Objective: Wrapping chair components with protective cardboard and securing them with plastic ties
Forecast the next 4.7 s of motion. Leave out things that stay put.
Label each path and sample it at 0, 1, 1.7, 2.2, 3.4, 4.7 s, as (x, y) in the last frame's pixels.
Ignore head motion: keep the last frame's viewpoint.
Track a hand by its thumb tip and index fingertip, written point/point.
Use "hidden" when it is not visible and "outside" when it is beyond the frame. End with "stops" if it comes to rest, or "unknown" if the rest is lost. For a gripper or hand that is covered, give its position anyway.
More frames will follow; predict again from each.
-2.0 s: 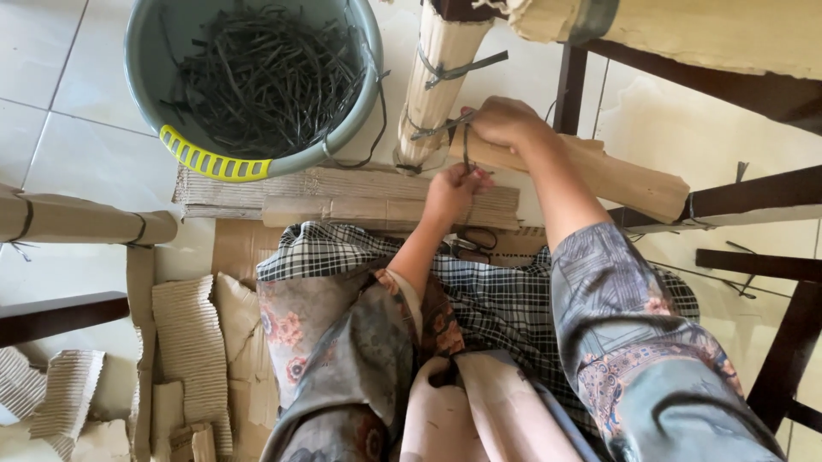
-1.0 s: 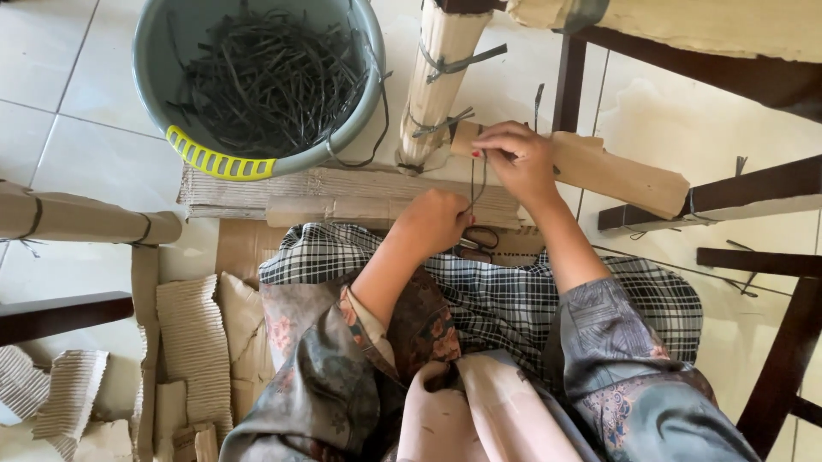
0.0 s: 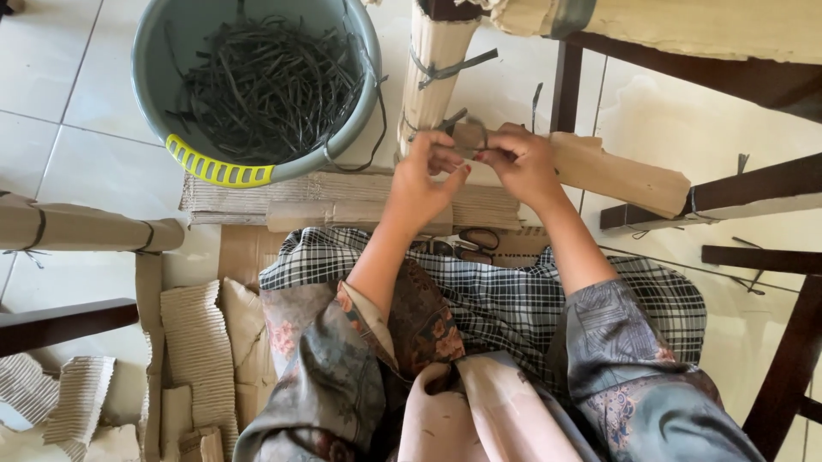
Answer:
black plastic tie: (478, 144) (483, 152) (470, 148) (479, 149) (475, 140) (474, 122)
left hand: (466, 171)/(452, 144) (481, 154)/(483, 151) (467, 157)/(456, 143) (475, 157)/(473, 156) (475, 151)/(473, 148) (472, 142)/(468, 137)
right hand: (477, 151)/(474, 148) (476, 156)/(475, 164) (476, 144)/(472, 148) (478, 145)/(472, 149) (480, 122)/(473, 119) (486, 138)/(492, 91)

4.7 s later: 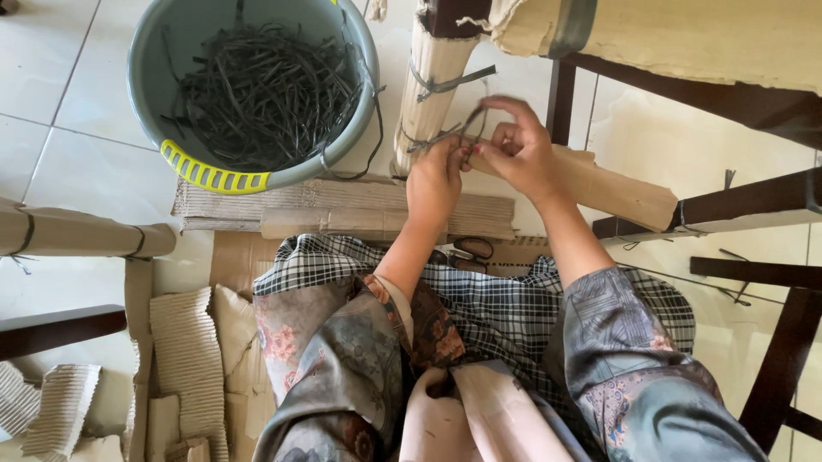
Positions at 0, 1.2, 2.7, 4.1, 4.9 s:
black plastic tie: (470, 131) (466, 153) (473, 139) (468, 145) (465, 145)
left hand: (468, 150)/(463, 145) (472, 162)/(455, 140) (470, 159)/(467, 158) (454, 192)/(450, 183) (390, 222)/(383, 220)
right hand: (482, 146)/(488, 101) (477, 146)/(469, 150) (470, 155)/(469, 151) (476, 131)/(469, 126) (325, 143)/(312, 139)

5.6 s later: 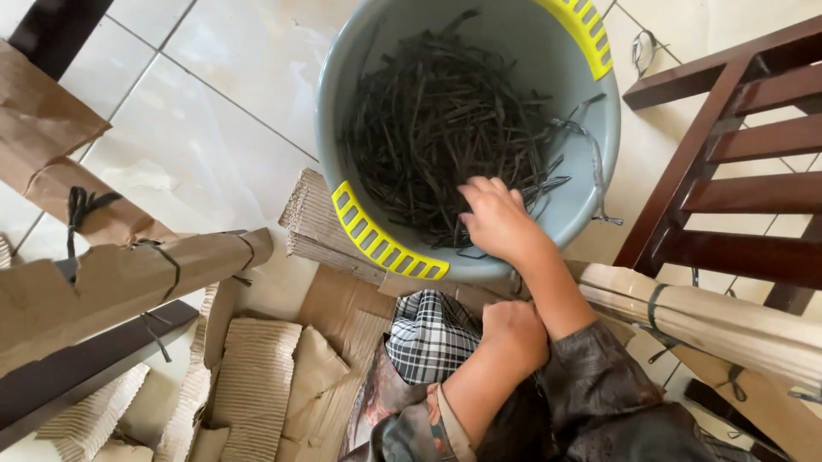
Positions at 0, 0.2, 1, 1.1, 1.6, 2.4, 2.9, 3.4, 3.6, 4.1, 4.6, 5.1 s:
black plastic tie: hidden (464, 159) (670, 417) (655, 420) (610, 388) outside (779, 459) (796, 420) (739, 436) (727, 430) (721, 416) (714, 408)
black plastic tie: hidden hidden (612, 346) (608, 369) (580, 334) (633, 343) stops
left hand: (539, 322)/(535, 321) (548, 332)/(534, 331) (616, 455)/(585, 397) (648, 437)/(616, 383) (611, 375)/(599, 379) outside/(669, 448) (703, 460)/(698, 445) (736, 456)/(736, 450) (720, 452)/(718, 443) (707, 443)/(714, 422) (704, 418)/(696, 381) (690, 393)/(690, 403)
right hand: (463, 217)/(459, 191) (477, 206)/(476, 189) (672, 433)/(673, 433) (667, 439)/(668, 438) (612, 402)/(616, 393) outside outside (780, 400)/(816, 418) (752, 410)/(774, 401) (740, 414)/(751, 401) (764, 437)/(762, 429) (762, 441)/(759, 417)

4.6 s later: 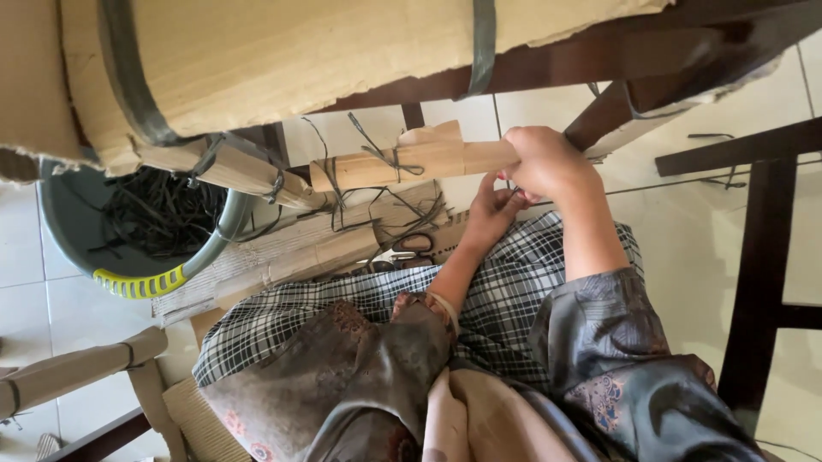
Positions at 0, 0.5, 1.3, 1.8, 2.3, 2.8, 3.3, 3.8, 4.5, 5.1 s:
black plastic tie: (509, 184) (504, 182) (511, 167) (515, 170) (514, 175) (530, 180) (536, 173) (523, 163) (510, 143) (512, 157)
left hand: (522, 195)/(506, 171) (508, 185)/(521, 190) (511, 219)/(510, 228) (514, 231)/(512, 227) (513, 165)/(522, 162) (522, 162)/(518, 156) (525, 166)/(527, 153) (517, 170)/(524, 163) (517, 160)/(506, 152) (512, 151)/(508, 146)
right hand: (510, 174)/(513, 169) (511, 179)/(506, 161) (508, 176)/(507, 181) (517, 172)/(507, 180) (513, 168)/(501, 177) (545, 174)/(524, 180) (527, 191)/(521, 188) (520, 168)/(526, 157) (503, 158)/(514, 156) (509, 183)/(526, 187)

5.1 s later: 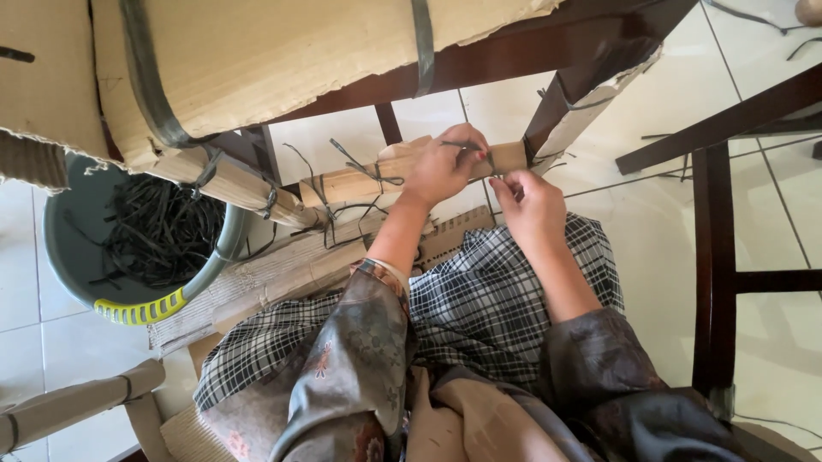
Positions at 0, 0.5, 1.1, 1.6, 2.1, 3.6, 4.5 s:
black plastic tie: (488, 159) (489, 161) (491, 161) (490, 160) (491, 155) (504, 170) (501, 157)
left hand: (488, 154)/(484, 150) (478, 135)/(475, 136) (479, 133)/(477, 134) (478, 134)/(476, 136) (493, 156)/(489, 152) (503, 168)/(500, 164) (492, 167)/(493, 164)
right hand: (488, 183)/(504, 185) (499, 202)/(498, 208) (496, 200)/(502, 205) (489, 183)/(491, 203) (480, 185)/(476, 197) (526, 193)/(508, 206) (489, 173)/(501, 164)

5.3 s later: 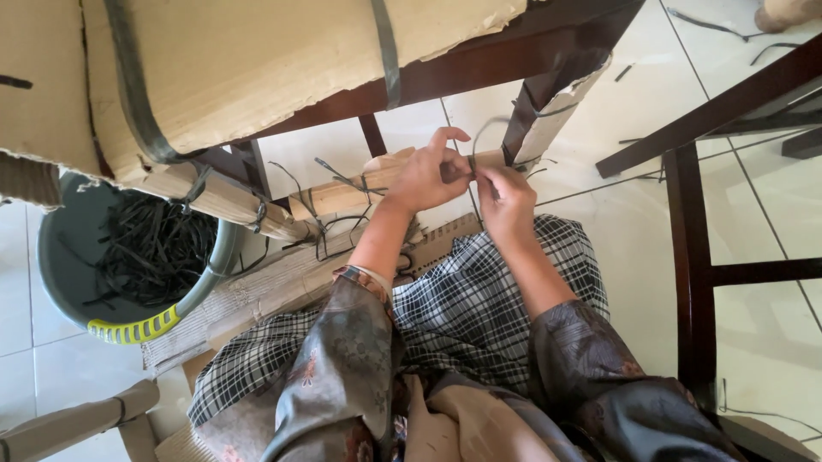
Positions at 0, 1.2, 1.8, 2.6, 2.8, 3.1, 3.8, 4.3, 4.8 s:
black plastic tie: (474, 162) (472, 168) (474, 169) (473, 170) (469, 169) (473, 171) (468, 181) stops
black plastic tie: (347, 219) (347, 219) (347, 219) (347, 219) (347, 219) (347, 219) (347, 219) (347, 219) (376, 242)
stack of long corrugated cardboard strips: (277, 289) (277, 289) (277, 289) (277, 289) (277, 289) (277, 289) (277, 289) (277, 289) (294, 297)
left hand: (472, 184)/(468, 146) (471, 186)/(463, 160) (465, 180)/(472, 158) (467, 163)/(463, 165) (466, 156)/(458, 158) (468, 158)/(460, 159) (320, 246)/(281, 238) (348, 243)/(300, 250) (384, 268)/(374, 253)
right hand: (477, 173)/(474, 170) (467, 183)/(469, 172) (479, 195)/(477, 189) (477, 192)/(472, 187) (478, 195)/(473, 188) (468, 191)/(481, 189) (409, 235)/(400, 227) (396, 203)/(396, 164) (410, 196)/(398, 162)

